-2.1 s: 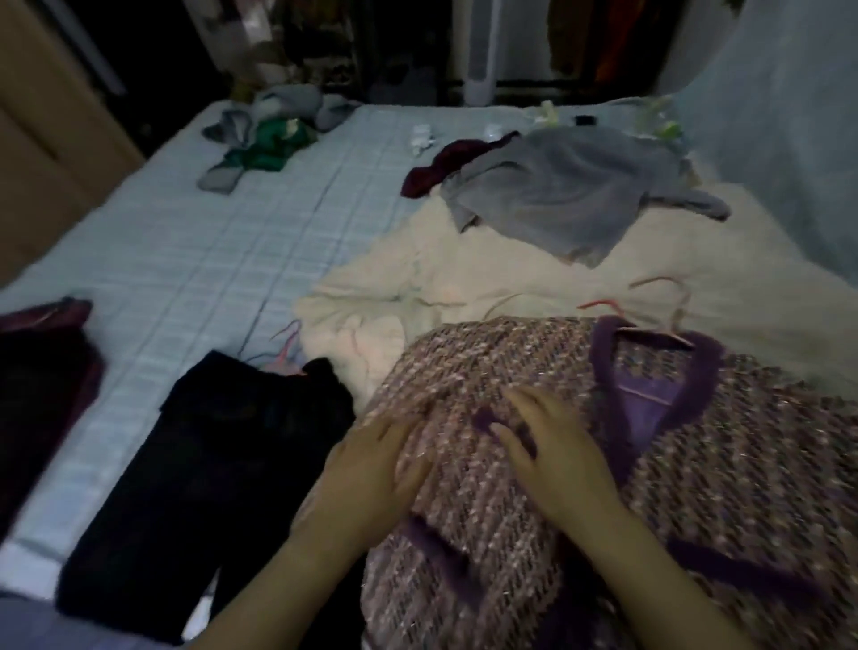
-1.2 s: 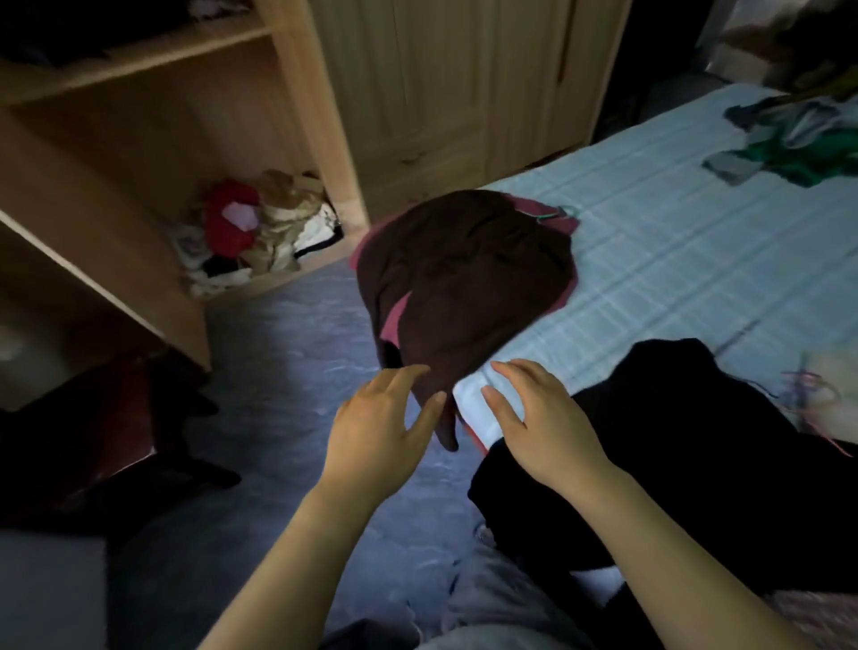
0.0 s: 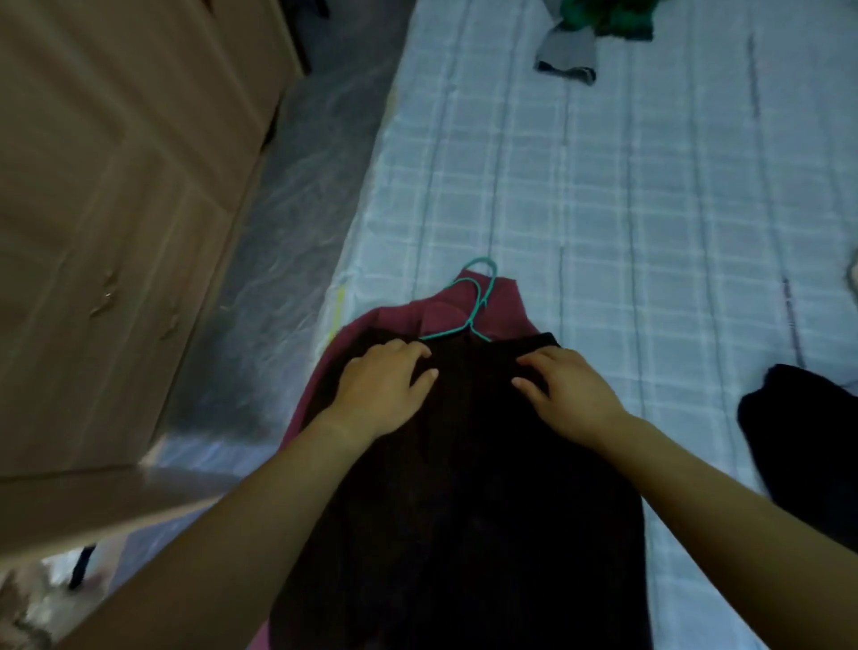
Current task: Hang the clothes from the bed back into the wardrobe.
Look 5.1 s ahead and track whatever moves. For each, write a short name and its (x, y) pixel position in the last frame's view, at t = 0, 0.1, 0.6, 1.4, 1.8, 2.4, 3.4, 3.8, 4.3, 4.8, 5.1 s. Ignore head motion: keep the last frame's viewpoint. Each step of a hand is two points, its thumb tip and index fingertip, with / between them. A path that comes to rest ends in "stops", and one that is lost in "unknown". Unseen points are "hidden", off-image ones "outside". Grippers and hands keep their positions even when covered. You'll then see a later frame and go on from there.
dark brown trousers on teal hanger: (469, 496) (461, 481) (455, 485) outside outside outside (805, 479) stops
maroon coat on teal hanger: (449, 315) (449, 315) (449, 315) (449, 315) (449, 315) (449, 315) (449, 315) (449, 315) (465, 431) (535, 521) outside
left hand: (434, 369)/(426, 352) (433, 338)/(426, 327) (447, 341)/(442, 346) unknown
right hand: (516, 380)/(521, 362) (498, 357)/(505, 341) (502, 366)/(512, 361) outside unknown

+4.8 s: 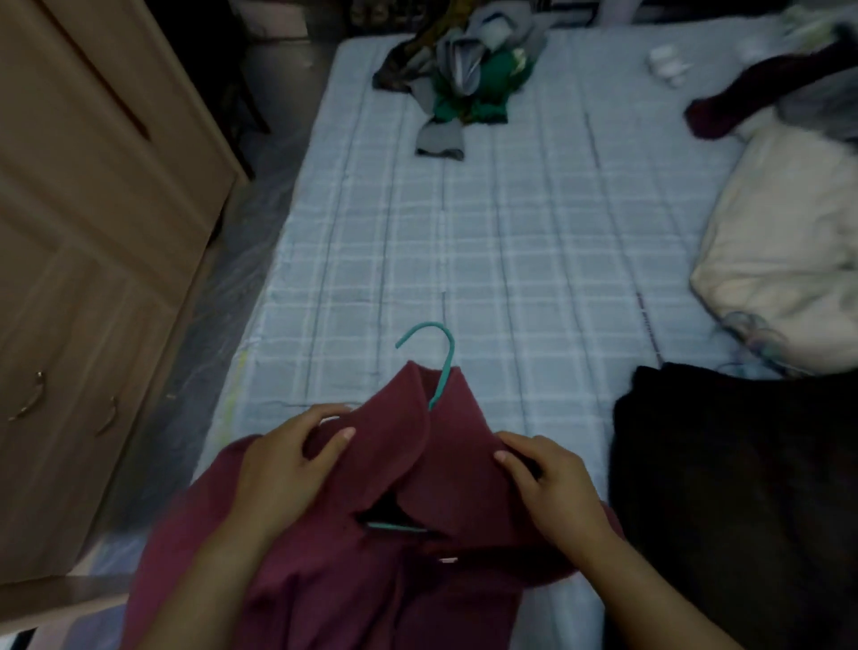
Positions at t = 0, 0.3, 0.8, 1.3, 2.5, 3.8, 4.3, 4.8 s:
dark brown trousers on teal hanger: (744, 496) (744, 496) (744, 496) (744, 496) (744, 496) (713, 559) (717, 560) (760, 591)
maroon coat on teal hanger: (395, 550) outside hidden hidden outside outside stops
left hand: (350, 432)/(353, 415) outside unknown
right hand: (496, 454)/(487, 437) outside unknown

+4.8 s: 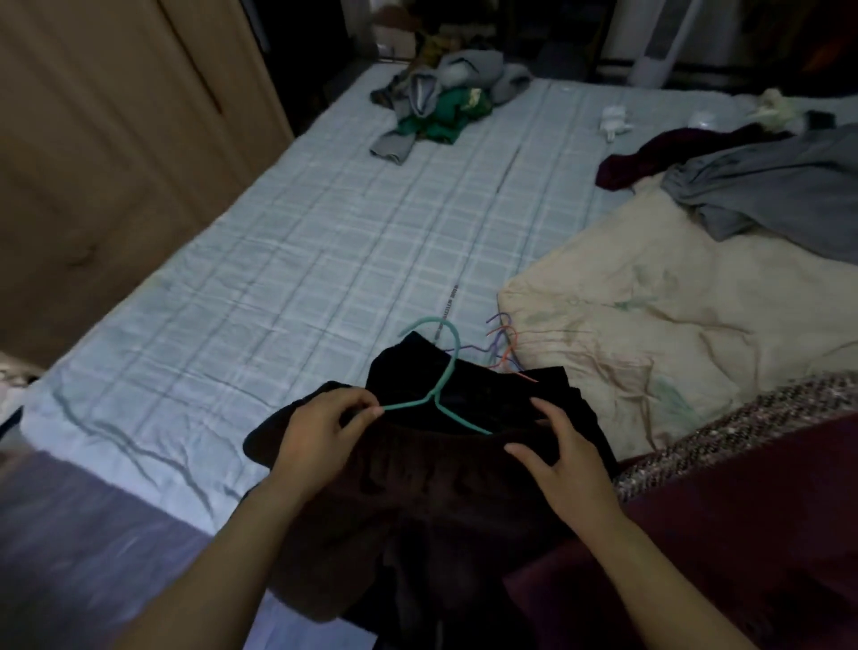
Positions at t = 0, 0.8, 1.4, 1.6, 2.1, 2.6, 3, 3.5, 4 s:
dark brown trousers on teal hanger: (429, 523) outside outside outside outside outside hidden hidden outside
left hand: (380, 409)/(381, 411) outside outside outside outside unknown
right hand: (507, 445)/(522, 405) outside outside outside outside unknown

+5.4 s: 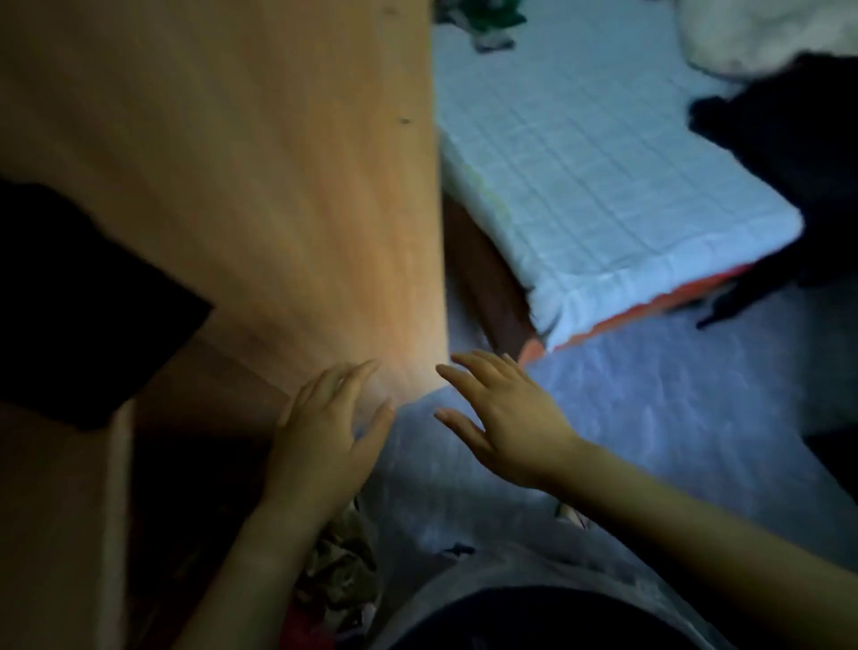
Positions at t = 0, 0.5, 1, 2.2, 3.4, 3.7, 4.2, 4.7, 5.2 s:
black trousers on orange hanger: (791, 147) (791, 147) (791, 147) (818, 146) outside outside outside (695, 219) hidden
left hand: (394, 401)/(378, 362) outside outside (810, 68)/(788, 71) outside outside outside unknown
right hand: (436, 403)/(444, 376) outside outside (853, 50)/(840, 48) outside outside outside unknown

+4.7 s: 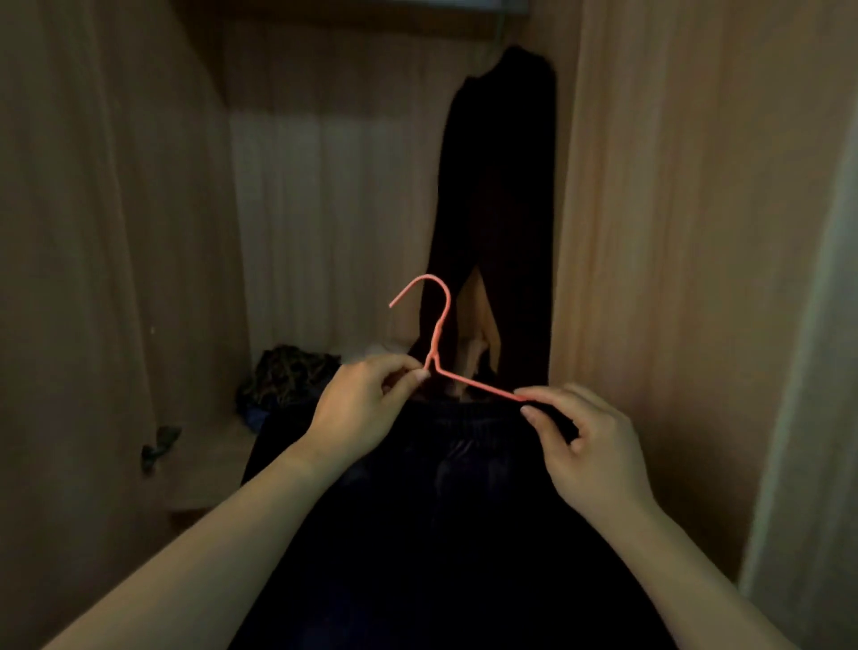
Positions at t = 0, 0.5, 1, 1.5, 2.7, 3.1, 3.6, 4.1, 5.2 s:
black trousers on orange hanger: (442, 536) (418, 249) (460, 179) (480, 134) (471, 439) stops
left hand: (424, 373)/(427, 375) (387, 203)/(388, 172) (424, 132)/(430, 107) (454, 89)/(451, 68) (427, 415)/(449, 413) (422, 632)/outside unknown
right hand: (525, 411)/(513, 395) (484, 146)/(474, 139) (500, 72)/(494, 72) (501, 27)/(500, 26) (440, 444)/(465, 448) outside unknown

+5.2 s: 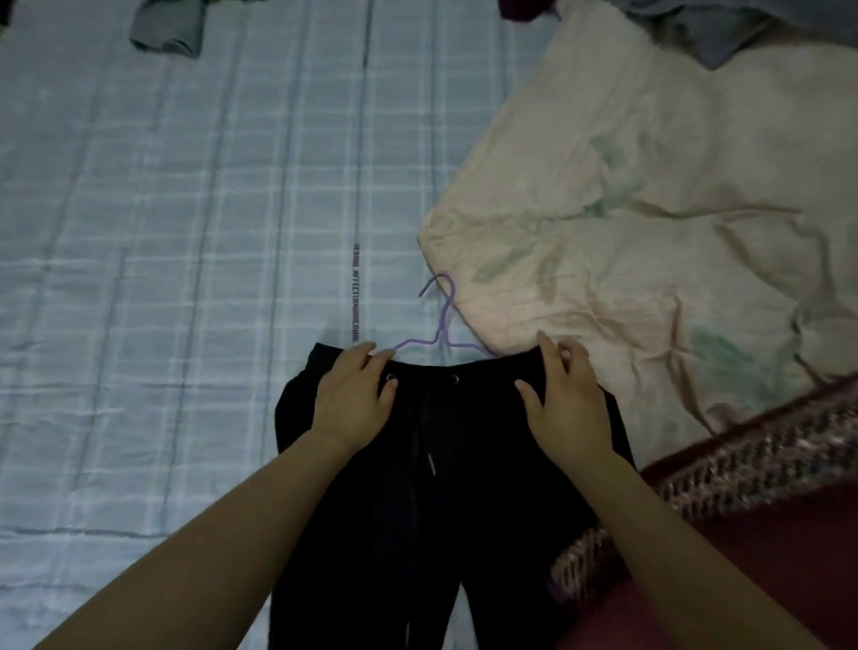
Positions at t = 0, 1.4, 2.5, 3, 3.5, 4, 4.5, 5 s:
black drawstring trousers on purple hanger: (442, 496) outside hidden hidden hidden hidden hidden hidden

